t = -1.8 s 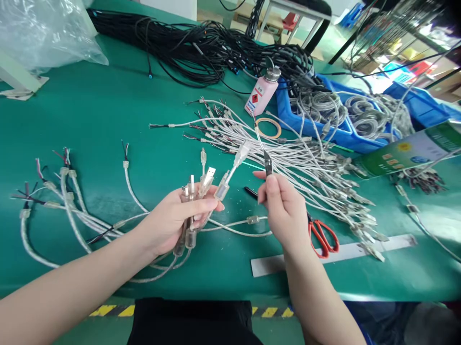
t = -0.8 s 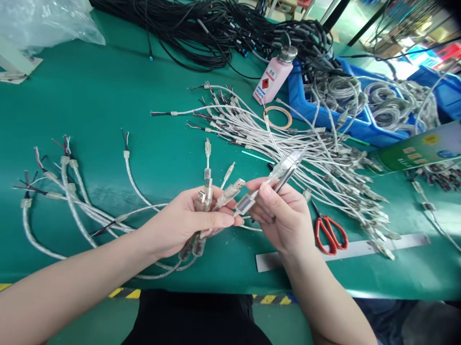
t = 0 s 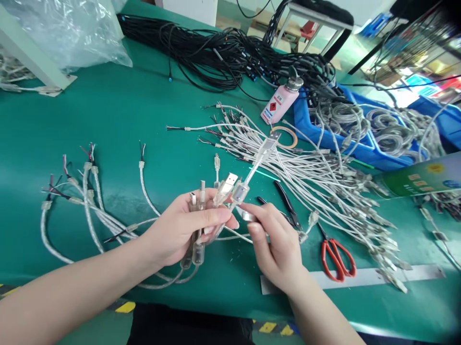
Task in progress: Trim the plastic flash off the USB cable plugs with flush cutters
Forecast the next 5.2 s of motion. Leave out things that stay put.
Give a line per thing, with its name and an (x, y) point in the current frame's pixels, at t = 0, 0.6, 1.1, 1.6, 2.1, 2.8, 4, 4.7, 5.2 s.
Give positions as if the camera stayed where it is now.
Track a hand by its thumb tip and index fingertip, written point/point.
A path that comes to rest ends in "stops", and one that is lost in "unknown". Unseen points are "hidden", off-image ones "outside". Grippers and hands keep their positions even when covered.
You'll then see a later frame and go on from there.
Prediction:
bunch of silver USB cables: (196, 245) (194, 245) (194, 246) (194, 246) (191, 246) (193, 248) (199, 250) (204, 253) (201, 246)
metal craft knife: (258, 220) (257, 216) (263, 214) (257, 218) (260, 215) (259, 212) (272, 221) (271, 225) (262, 227)
left hand: (235, 209)/(232, 212) (233, 209)/(229, 212) (234, 210)/(228, 214) (234, 211)/(229, 211) (237, 213)/(226, 215) (239, 215)/(228, 215) (244, 221)/(226, 219) (248, 227)/(231, 223) (244, 221)/(226, 217)
right hand: (252, 222)/(240, 207) (250, 219)/(243, 202) (253, 216)/(250, 210) (247, 219)/(244, 204) (251, 216)/(245, 203) (252, 214)/(248, 210) (247, 223)/(241, 220) (248, 222)/(246, 229) (254, 230)/(247, 206)

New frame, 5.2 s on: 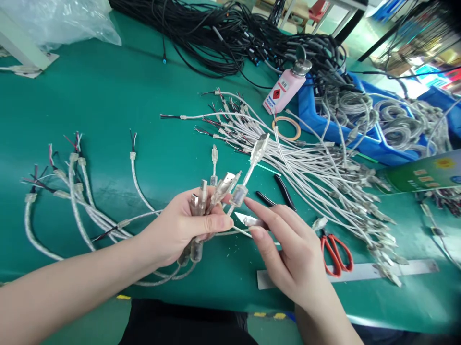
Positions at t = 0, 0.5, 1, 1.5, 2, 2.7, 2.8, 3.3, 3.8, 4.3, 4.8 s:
metal craft knife: (261, 224) (257, 219) (255, 215) (255, 214) (254, 218) (255, 214) (256, 213) (274, 222) (273, 222) (267, 215) (255, 219)
left hand: (242, 219)/(222, 214) (241, 223)/(223, 209) (237, 214)/(226, 202) (238, 214)/(224, 203) (234, 204)/(234, 204) (233, 205)/(231, 206) (234, 205)/(228, 209) (242, 218)/(232, 208) (246, 225)/(235, 210) (244, 223)/(233, 217) (243, 219)/(217, 218)
right hand: (252, 227)/(245, 202) (247, 220)/(248, 199) (245, 216)/(249, 202) (245, 214)/(249, 200) (245, 218)/(240, 209) (246, 213)/(246, 203) (251, 215)/(247, 206) (243, 222)/(235, 220) (245, 220)/(243, 227) (254, 219)/(241, 213) (245, 221)/(245, 202)

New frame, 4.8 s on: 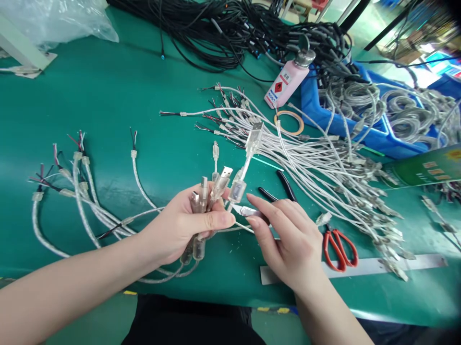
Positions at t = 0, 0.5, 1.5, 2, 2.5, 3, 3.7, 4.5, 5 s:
bunch of silver USB cables: (197, 242) (196, 244) (198, 245) (199, 244) (199, 247) (200, 249) (201, 254) (201, 242) (204, 244)
metal craft knife: (258, 215) (258, 212) (271, 223) (271, 223) (272, 224) (277, 216) (275, 207) (264, 218) (268, 216)
left hand: (246, 215)/(219, 215) (247, 216)/(219, 217) (248, 232)/(230, 206) (247, 231)/(230, 205) (249, 235)/(232, 209) (246, 235)/(232, 212) (254, 228)/(243, 225) (244, 203)/(233, 205) (243, 201)/(234, 205)
right hand: (248, 218)/(248, 198) (248, 211)/(251, 206) (243, 217)/(238, 222) (244, 219)/(239, 225) (246, 219)/(244, 229) (254, 212)/(250, 212) (249, 210)/(243, 210) (237, 215)/(233, 219) (244, 213)/(242, 220)

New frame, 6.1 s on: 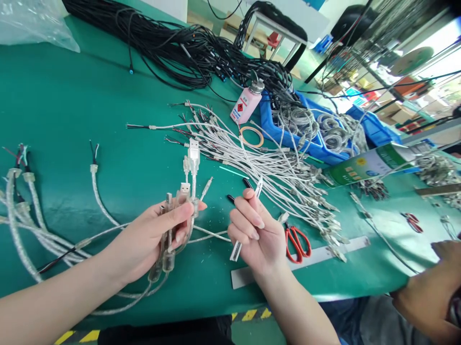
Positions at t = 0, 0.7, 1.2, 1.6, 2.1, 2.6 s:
metal craft knife: (247, 218) (260, 222) (272, 227) (273, 227) (271, 227) (268, 223)
right hand: (252, 197)/(250, 197) (279, 223)/(275, 223) (288, 246)/(290, 237) (291, 242)/(291, 240) (292, 241)/(289, 237) (286, 236)/(283, 232)

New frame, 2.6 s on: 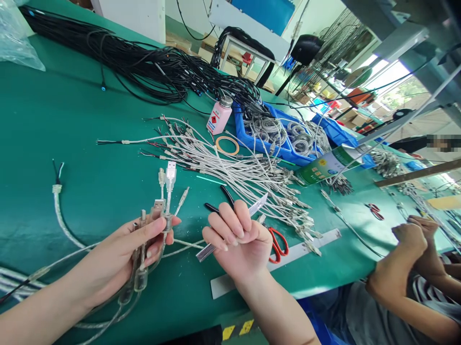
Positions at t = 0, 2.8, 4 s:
bunch of silver USB cables: (136, 271) (131, 275) (125, 262)
metal craft knife: (233, 227) (204, 196) (204, 196)
black-handled flush cutters: (220, 200) (220, 200) (181, 232)
left hand: (173, 222)/(175, 219) (173, 228)/(181, 216) (169, 235)/(164, 227)

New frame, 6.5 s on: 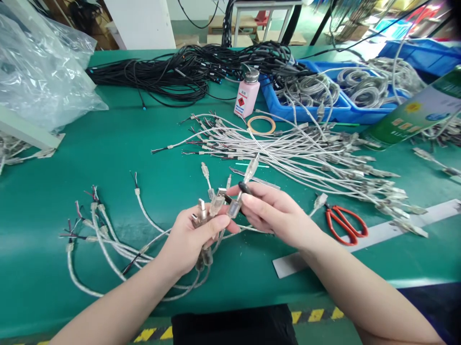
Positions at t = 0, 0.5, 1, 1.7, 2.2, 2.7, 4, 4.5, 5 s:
bunch of silver USB cables: (205, 252) (205, 255) (206, 254) (206, 254) (205, 256) (206, 253) (208, 257) (207, 258) (186, 243)
black-handled flush cutters: (240, 195) (241, 194) (248, 193) (236, 208) (237, 210) (237, 212) (247, 197) (285, 175) (299, 223)
left hand: (232, 213)/(230, 212) (235, 224)/(232, 216) (237, 219)/(233, 215) (232, 219)/(224, 219) (232, 219)/(229, 219) (230, 209)/(226, 231) (239, 224)/(231, 222) (242, 225)/(230, 218) (201, 191)/(203, 195)
right hand: (242, 194)/(233, 204) (240, 194)/(232, 202) (240, 195)/(247, 206) (236, 211)/(227, 210) (240, 209)/(237, 218) (237, 215)/(222, 198) (246, 195)/(231, 202) (271, 182)/(261, 172) (289, 231)/(280, 222)

